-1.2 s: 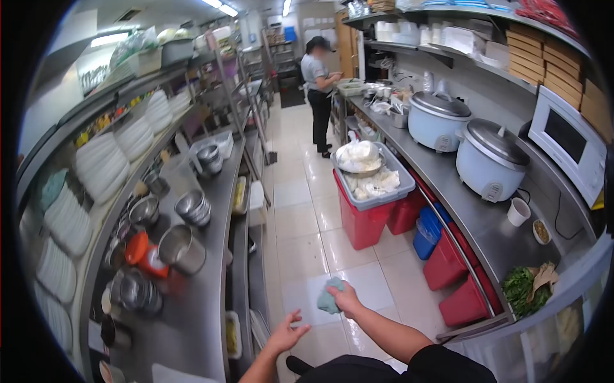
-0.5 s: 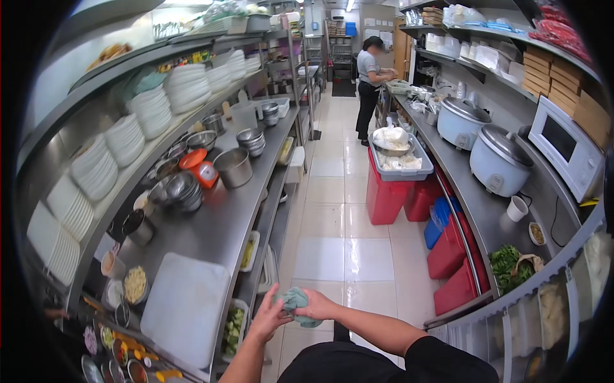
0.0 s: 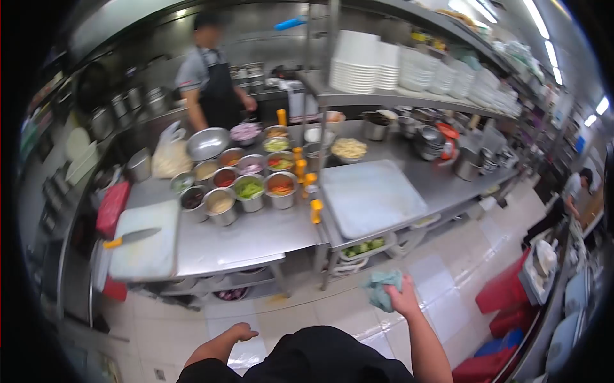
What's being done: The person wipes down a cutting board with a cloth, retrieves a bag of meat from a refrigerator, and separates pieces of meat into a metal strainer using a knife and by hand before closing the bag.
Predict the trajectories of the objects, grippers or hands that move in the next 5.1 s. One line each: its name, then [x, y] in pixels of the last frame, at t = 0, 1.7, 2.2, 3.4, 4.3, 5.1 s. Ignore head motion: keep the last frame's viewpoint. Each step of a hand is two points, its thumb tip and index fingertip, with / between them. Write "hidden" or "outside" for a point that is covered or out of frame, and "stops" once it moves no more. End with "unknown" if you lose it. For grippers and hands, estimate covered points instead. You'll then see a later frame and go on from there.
green cleaning cloth: [383, 288] hidden [217, 301] [150, 256] [138, 232] [135, 191]
large knife with yellow handle: [132, 237] [132, 237] [132, 237] [142, 226] [144, 208] [102, 270]

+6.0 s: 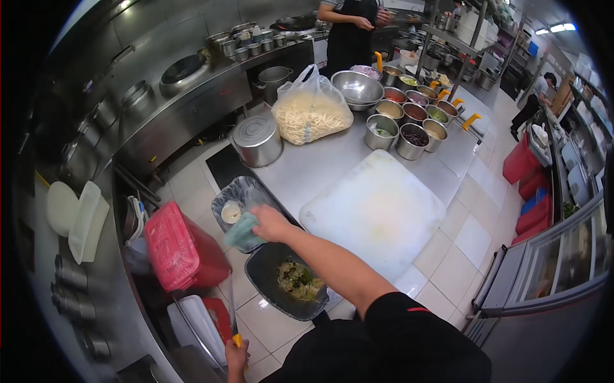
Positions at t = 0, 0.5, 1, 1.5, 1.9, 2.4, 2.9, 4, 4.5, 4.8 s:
green cleaning cloth: [243, 231] [235, 304] [245, 268] [240, 261] [316, 207] [427, 274] [375, 228] [429, 191] [442, 180] [433, 176]
large knife with yellow handle: [233, 314] [244, 277] [229, 318] [241, 343] [242, 329] [256, 282] [342, 210] [349, 206] [347, 204] [353, 209]
left hand: [247, 342]/[239, 345] [245, 321]/[231, 318] [241, 346]/[241, 348] [255, 372]/[252, 372] [253, 356]/[250, 356] [257, 320]/[253, 314] [328, 248]/[326, 230] [339, 234]/[341, 224] [337, 236]/[338, 223] [445, 213]/[440, 182]
right hand: [262, 225]/[262, 213] [251, 308]/[243, 294] [253, 288]/[246, 273] [250, 270]/[252, 255] [308, 226]/[310, 206] [428, 282]/[428, 266] [370, 252]/[367, 236] [438, 198]/[433, 189] [452, 183]/[451, 164] [485, 203]/[484, 198]

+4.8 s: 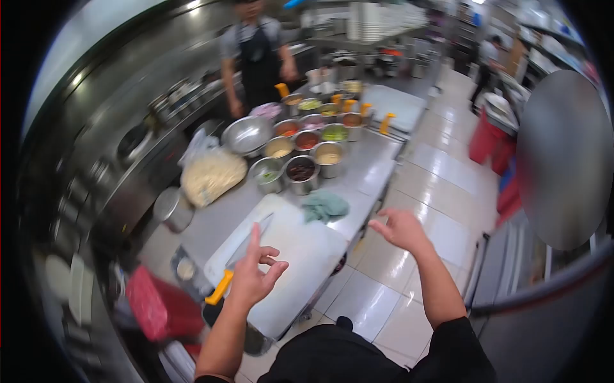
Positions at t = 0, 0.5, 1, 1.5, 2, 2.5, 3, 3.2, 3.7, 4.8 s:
solid grey refrigerator door: hidden hidden hidden hidden hidden hidden [507, 366] [487, 375] [453, 380] [441, 381]
left hand: [276, 265]/[260, 235] [343, 359]/[357, 347] [345, 379]/[355, 367] unknown
right hand: [370, 232]/[379, 222] outside unknown

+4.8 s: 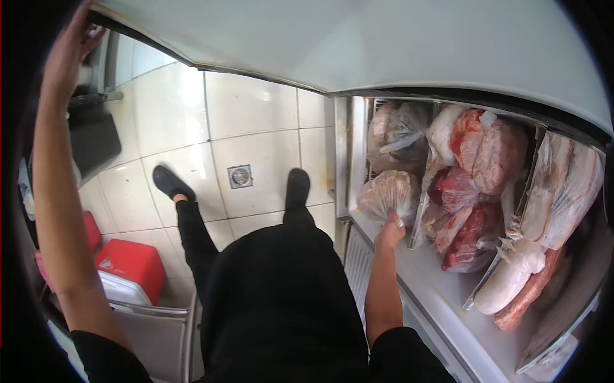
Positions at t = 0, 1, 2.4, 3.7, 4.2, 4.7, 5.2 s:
solid grey refrigerator door: [355, 46] outside hidden hidden hidden hidden hidden
red lidded plastic bin: [67, 256] [67, 256] [67, 256] [67, 256] [59, 268] [66, 261] [60, 267]

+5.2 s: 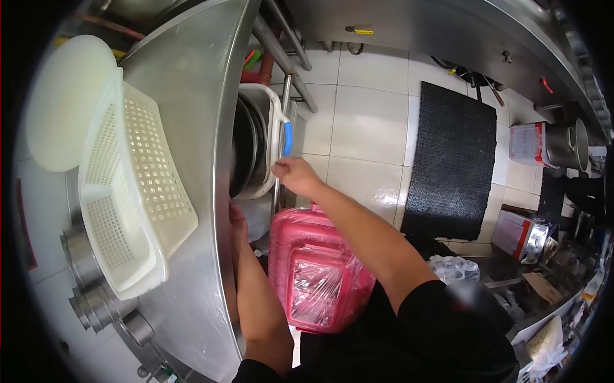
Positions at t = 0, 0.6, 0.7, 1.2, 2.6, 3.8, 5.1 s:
shiny metal strainer bowl: hidden hidden hidden hidden hidden [364, 189] outside
stained metal strainer bowl: hidden hidden hidden hidden [346, 142] [248, 151] hidden
left hand: [213, 206]/[215, 197] [216, 180]/[232, 168] [215, 173]/[228, 161] [213, 203]/[217, 192] [246, 181]/[255, 178] [283, 208]/[286, 199] outside
right hand: [272, 169]/[278, 163] [238, 169]/[238, 166] [244, 164]/[245, 160] [242, 136]/[248, 114] [392, 159]/[392, 150] [407, 205]/[406, 189] outside

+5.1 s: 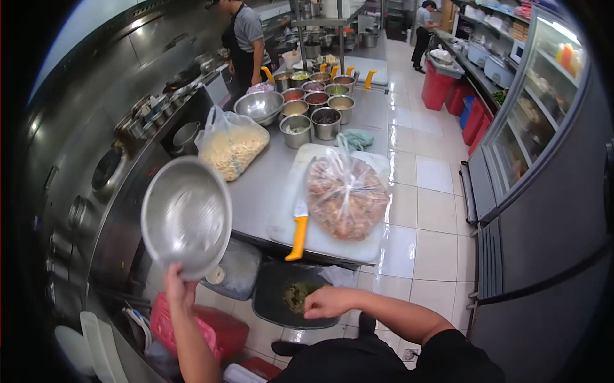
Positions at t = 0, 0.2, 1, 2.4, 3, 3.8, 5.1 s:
clear plastic bag of meat: [346, 196] [346, 196] [346, 194] [312, 184] [311, 186] [307, 185] [299, 205]
shiny metal strainer bowl: [187, 218] [258, 158] [420, 148] [362, 167] stops
left hand: [177, 261]/[183, 255] [245, 201]/[251, 199] [356, 188]/[337, 171] [305, 171]/[292, 173] [376, 198]/[362, 191] [337, 201]/[321, 192] [283, 189]/[269, 186]
right hand: [309, 315]/[311, 311] [399, 266]/[397, 263] [445, 166]/[440, 164] [394, 135]/[397, 135] [344, 149]/[337, 134] [417, 140]/[409, 129] [297, 158]/[300, 160]

